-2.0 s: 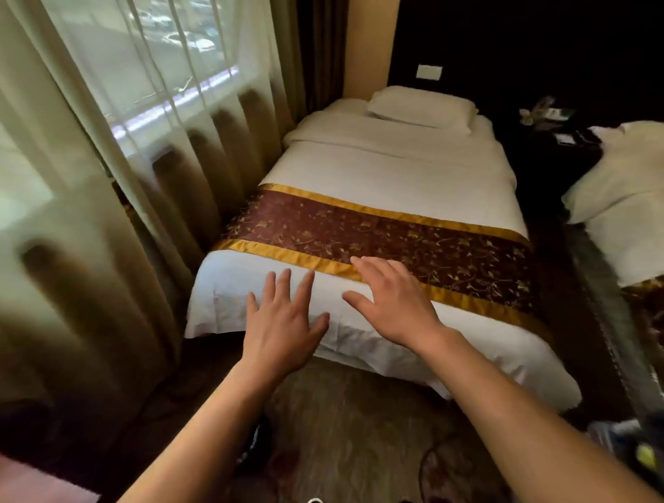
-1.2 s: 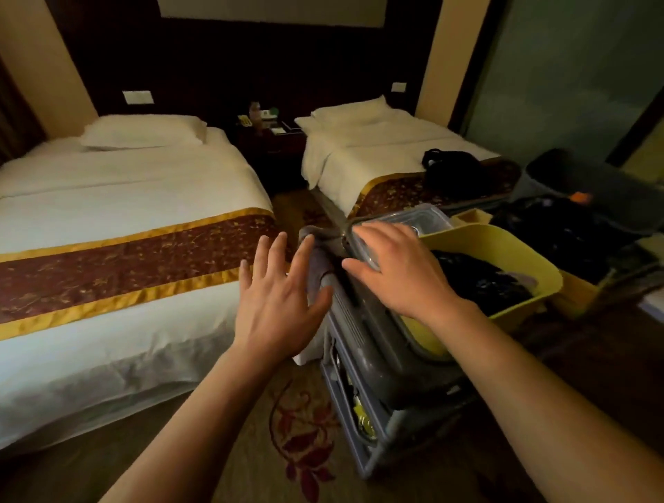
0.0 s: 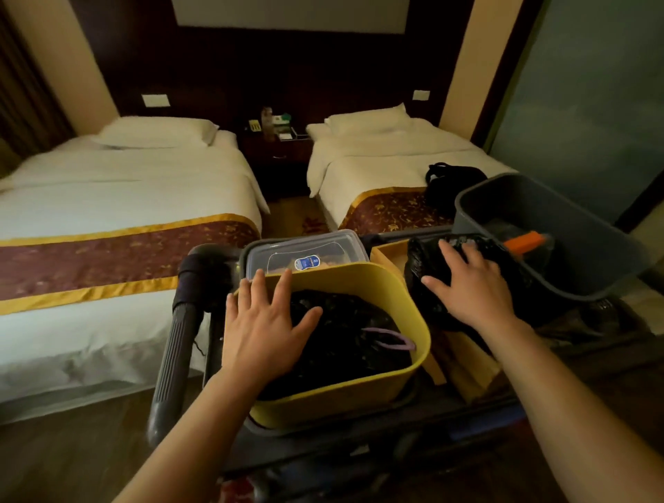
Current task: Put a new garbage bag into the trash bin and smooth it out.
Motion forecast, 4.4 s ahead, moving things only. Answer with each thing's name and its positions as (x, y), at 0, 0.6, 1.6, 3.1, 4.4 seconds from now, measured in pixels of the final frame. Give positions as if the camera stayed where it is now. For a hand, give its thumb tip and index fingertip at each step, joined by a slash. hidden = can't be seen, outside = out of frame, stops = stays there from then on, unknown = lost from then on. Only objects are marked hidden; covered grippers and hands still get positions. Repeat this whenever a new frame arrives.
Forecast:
black plastic garbage bag: (467, 280) (467, 283) outside outside outside
left hand: (316, 304)/(286, 261) (313, 304)/(285, 268) outside outside outside
right hand: (425, 276)/(446, 240) (458, 249)/(463, 253) outside unknown

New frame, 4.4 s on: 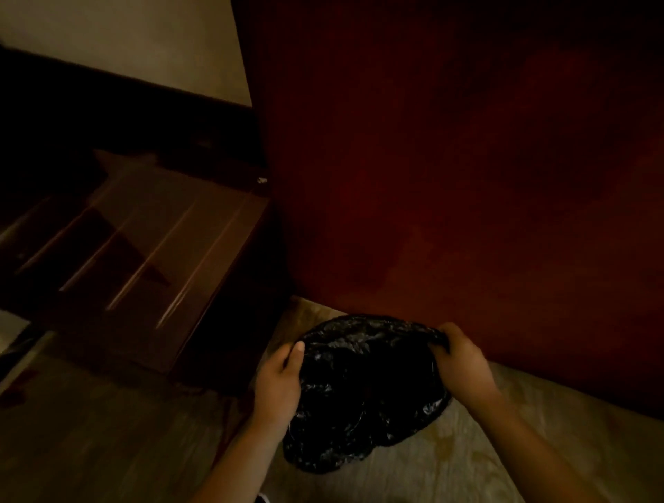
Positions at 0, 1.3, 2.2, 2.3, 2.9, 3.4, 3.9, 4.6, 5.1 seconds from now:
black plastic garbage bag: (363, 386) (333, 366) (340, 368) (339, 367) (339, 358) (339, 368) (340, 369) stops
left hand: (301, 338)/(312, 361) (301, 328)/(300, 320) (325, 380)/(329, 348) (323, 379)/(329, 349) (323, 389)/(332, 361) (320, 391)/(327, 348) (311, 397)/(325, 352) (337, 357)/(324, 329) (333, 350)/(322, 325)
right hand: (432, 341)/(430, 343) (332, 386)/(333, 358) (351, 375)/(351, 364) (349, 370)/(346, 366) (339, 375)/(335, 364) (345, 406)/(350, 398) (366, 399)/(373, 403) (378, 348)/(374, 349) (375, 336)/(378, 326)

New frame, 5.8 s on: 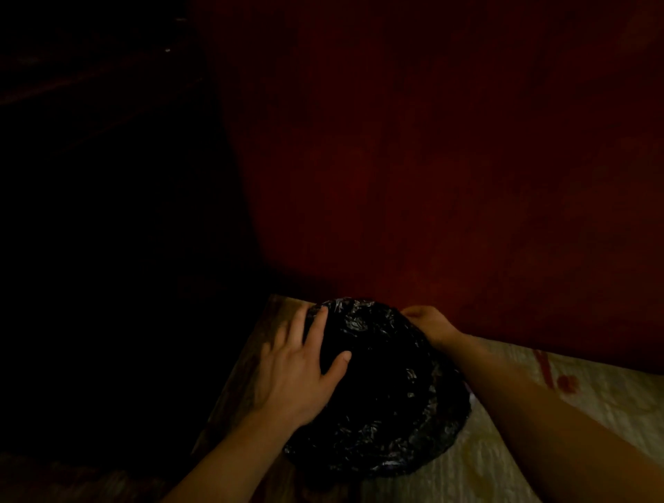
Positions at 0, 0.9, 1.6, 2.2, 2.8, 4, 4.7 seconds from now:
black plastic garbage bag: (373, 389) (368, 383) (361, 382) (370, 384) (377, 391) (367, 383) (362, 386)
left hand: (348, 352)/(324, 304) (345, 346)/(333, 307) (338, 353)/(329, 308) (343, 358)/(329, 311) (372, 374)/(358, 315) (360, 368)/(332, 310) (357, 369)/(332, 313)
right hand: (396, 317)/(398, 327) (455, 413)/(447, 397) (395, 393)/(388, 350) (402, 392)/(399, 344) (445, 440)/(442, 356) (450, 398)/(453, 405) (443, 425)/(441, 429)

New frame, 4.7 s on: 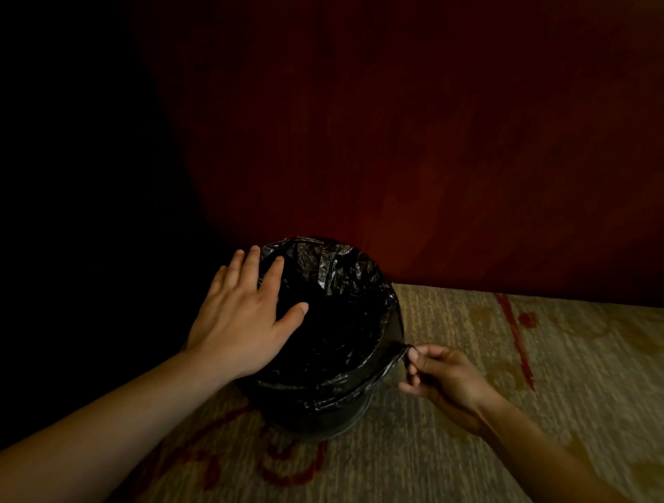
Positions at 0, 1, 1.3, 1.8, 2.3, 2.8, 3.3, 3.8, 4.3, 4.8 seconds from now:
left hand: (306, 298)/(277, 247) (305, 301)/(280, 253) (308, 301)/(279, 253) (307, 301)/(280, 254) (307, 301)/(280, 254) (311, 298)/(283, 256) (308, 299)/(281, 258) (305, 301)/(282, 261) stops
right hand: (407, 357)/(406, 363) (400, 336)/(406, 335) (393, 347)/(381, 352) (395, 368)/(394, 352) (409, 349)/(402, 343) (393, 332)/(402, 328) (382, 356)/(381, 356) (391, 357)/(380, 348) (388, 357)/(386, 346) (405, 349)/(388, 343)

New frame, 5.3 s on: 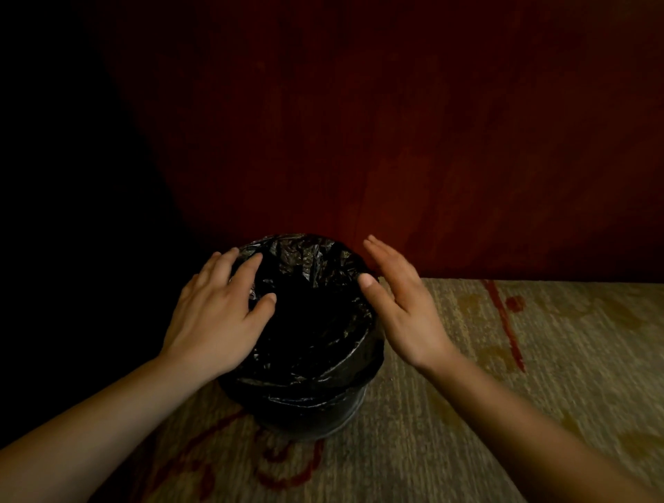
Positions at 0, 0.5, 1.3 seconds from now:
left hand: (273, 288)/(256, 246) (282, 316)/(268, 264) (281, 295)/(261, 244)
right hand: (367, 274)/(365, 240) (317, 289)/(310, 283) (303, 289)/(299, 258)

